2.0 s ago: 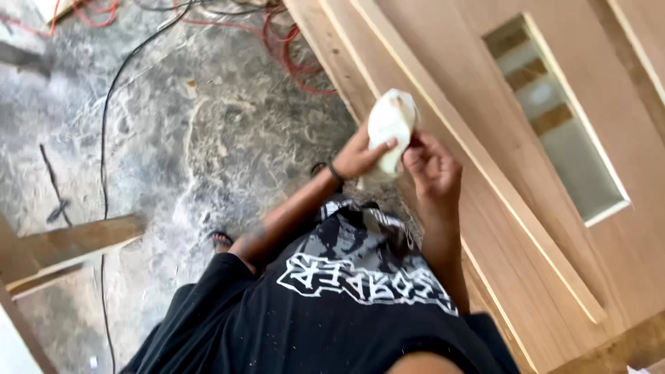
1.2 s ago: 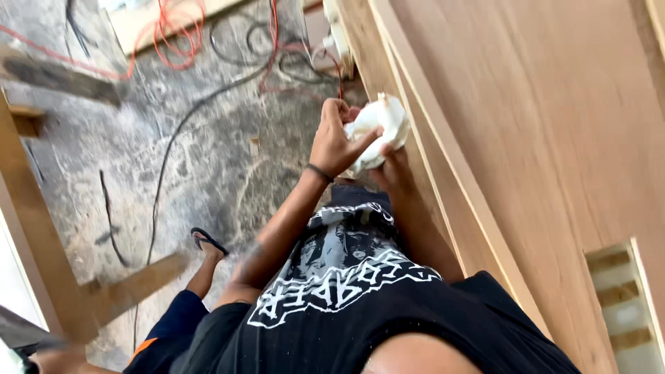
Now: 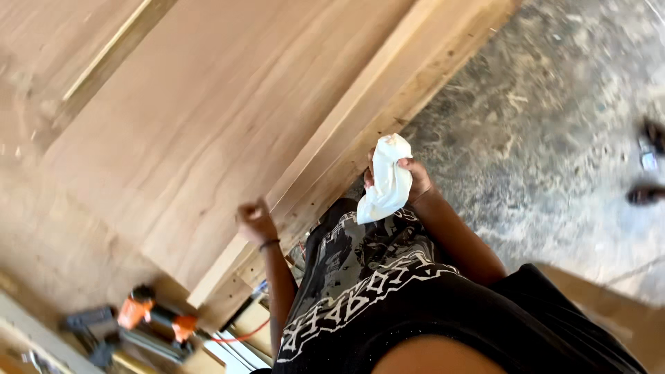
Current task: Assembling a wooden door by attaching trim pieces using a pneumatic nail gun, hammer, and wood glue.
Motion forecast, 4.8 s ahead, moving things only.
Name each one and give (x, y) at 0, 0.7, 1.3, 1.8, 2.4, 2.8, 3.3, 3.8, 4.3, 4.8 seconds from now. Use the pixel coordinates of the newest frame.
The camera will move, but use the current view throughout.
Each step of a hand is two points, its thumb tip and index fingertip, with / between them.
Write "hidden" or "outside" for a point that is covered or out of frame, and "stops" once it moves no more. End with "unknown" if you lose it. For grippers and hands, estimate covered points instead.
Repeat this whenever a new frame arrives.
white plastic glue bag: (388, 180) (443, 132) (433, 61) (286, 194) (238, 246) (242, 248) (251, 237) (270, 217) (295, 195) (325, 166)
long wooden trim strip: (317, 142) (362, 100) (430, 26) (405, 85) (362, 138) (341, 152) (328, 155) (330, 144) (334, 140) (343, 133)
left hand: (264, 201)/(256, 208) (342, 139)/(329, 131) (336, 146)/(317, 138) (262, 232)/(243, 249) (253, 255)/(233, 269) (254, 273)/(231, 272) (252, 273)/(230, 272) (254, 270)/(228, 270) (241, 272)/(225, 269) (261, 225)/(255, 222)
right hand: (406, 163)/(368, 152) (459, 120)/(429, 109) (439, 34)/(414, 42) (281, 202)/(279, 194) (238, 257)/(231, 240) (237, 260)/(230, 239) (245, 248)/(245, 227) (261, 225)/(262, 205) (286, 202)/(293, 182) (316, 169)/(325, 150)

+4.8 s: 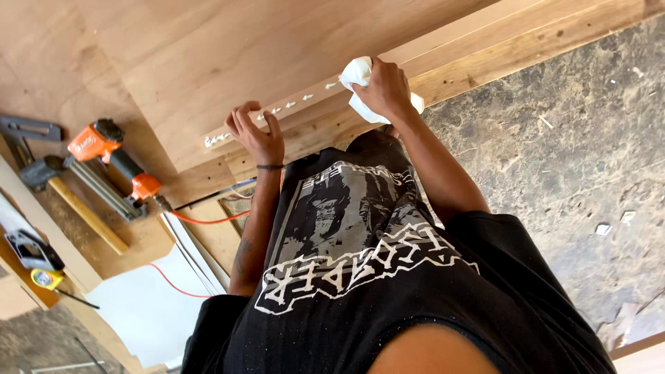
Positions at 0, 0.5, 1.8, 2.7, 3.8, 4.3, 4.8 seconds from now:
white plastic glue bag: (361, 85) (440, 57) outside outside outside outside outside
long wooden trim strip: (410, 52) (451, 39) outside outside outside outside outside
left hand: (263, 115)/(259, 108) (362, 94)/(363, 90) outside outside outside outside outside
right hand: (350, 83)/(369, 67) (432, 52)/(452, 39) outside outside outside outside outside

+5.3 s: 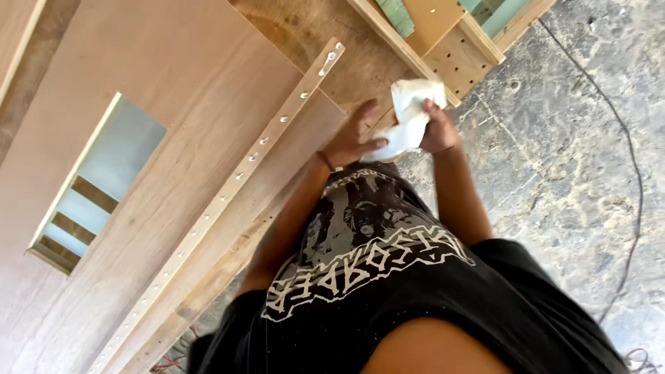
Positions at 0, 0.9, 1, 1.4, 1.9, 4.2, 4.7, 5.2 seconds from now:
white plastic glue bag: (409, 116) (458, 68) (449, 64) (466, 65) stops
long wooden trim strip: (213, 210) (213, 210) (213, 210) (213, 210) (218, 231) (188, 341) (172, 366) (225, 310)
left hand: (385, 142)/(375, 105) (415, 132)/(421, 112) (391, 137)/(394, 124) (323, 158)/(326, 154) (273, 197)/(276, 192) (208, 290)/(219, 271) (214, 279)/(225, 274) (198, 303)/(205, 300)
right hand: (419, 98)/(402, 89) (470, 57)/(459, 32) (458, 51)/(445, 32) (361, 60)/(358, 14) (351, 78)/(350, 45) unknown

